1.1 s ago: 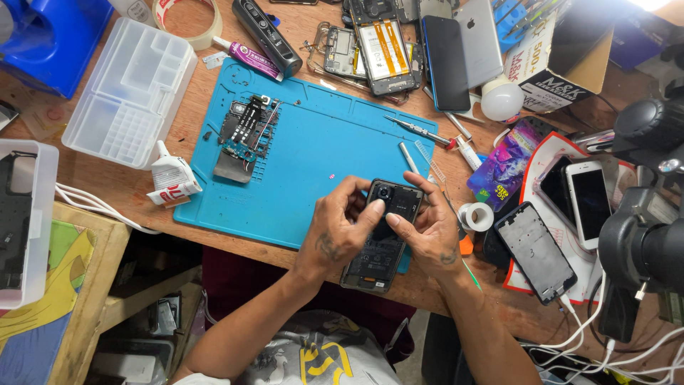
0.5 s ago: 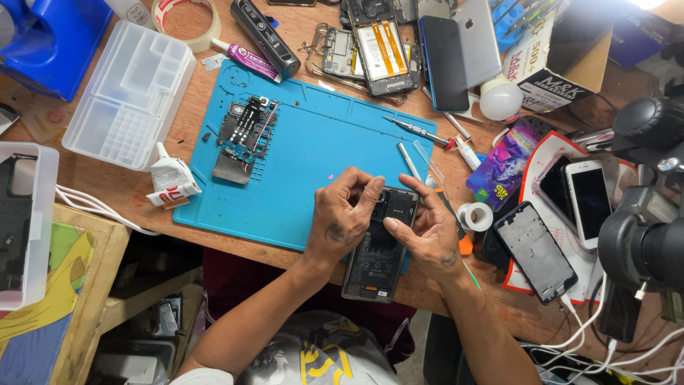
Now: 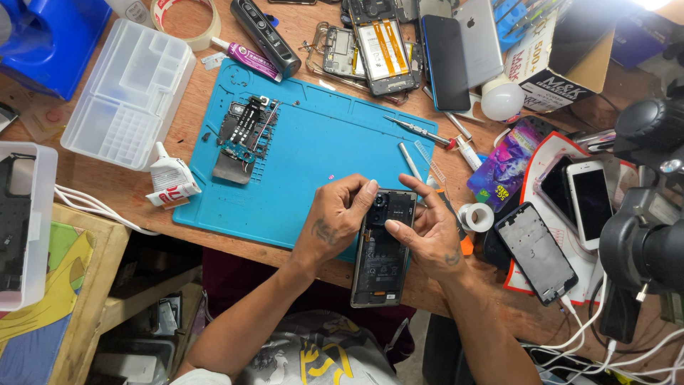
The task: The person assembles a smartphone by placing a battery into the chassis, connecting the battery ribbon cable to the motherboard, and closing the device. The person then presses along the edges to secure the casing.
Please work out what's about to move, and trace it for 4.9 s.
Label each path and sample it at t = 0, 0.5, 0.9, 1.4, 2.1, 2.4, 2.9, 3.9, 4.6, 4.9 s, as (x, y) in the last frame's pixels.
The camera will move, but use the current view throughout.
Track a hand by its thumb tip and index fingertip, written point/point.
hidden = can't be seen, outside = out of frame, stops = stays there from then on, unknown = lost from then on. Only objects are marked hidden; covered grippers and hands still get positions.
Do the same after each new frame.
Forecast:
black smartphone with exposed back: (383, 248) (374, 213) (372, 218) (370, 211) (368, 214) (370, 210) (363, 204) stops
left hand: (373, 181)/(378, 203) (341, 157)/(351, 172) (340, 155)/(344, 142) (348, 151)/(354, 161) (350, 199)/(343, 178) (343, 209)/(335, 194) (344, 205)/(333, 193) (358, 205)/(358, 198) stops
right hand: (392, 225)/(401, 179) (383, 217)/(388, 177) (373, 230)/(358, 177) (396, 194)/(333, 196) (409, 216)/(353, 210) (391, 230)/(377, 206) (381, 213)/(383, 197) (377, 207)/(379, 200) (370, 207)/(367, 198) (377, 207)/(367, 201)

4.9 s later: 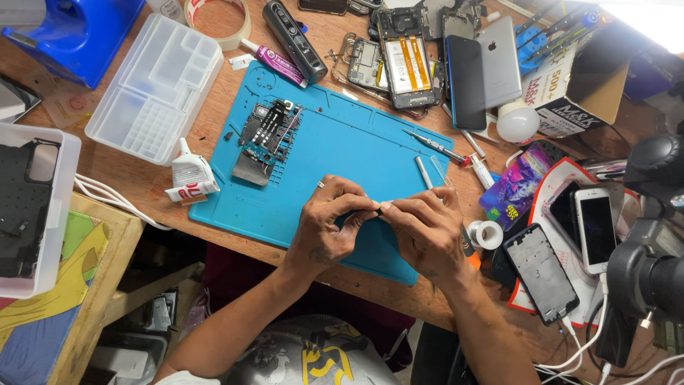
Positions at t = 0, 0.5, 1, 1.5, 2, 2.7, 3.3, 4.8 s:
black smartphone with exposed back: (378, 212) (376, 211) (376, 211) (381, 213) (385, 216) (372, 208) (372, 194) (375, 194)
left hand: (370, 213)/(373, 208) (372, 214)/(371, 203) (372, 215)/(370, 206) (375, 217)/(376, 200) (379, 221)/(379, 210) (341, 204)/(340, 192) (352, 171)/(350, 158) (355, 194)/(358, 178)
right hand: (392, 217)/(383, 210) (380, 215)/(384, 205) (387, 218)/(380, 209) (393, 222)/(399, 206) (396, 223)/(394, 213) (392, 214)/(400, 195) (362, 229)/(393, 171) (370, 213)/(408, 186)

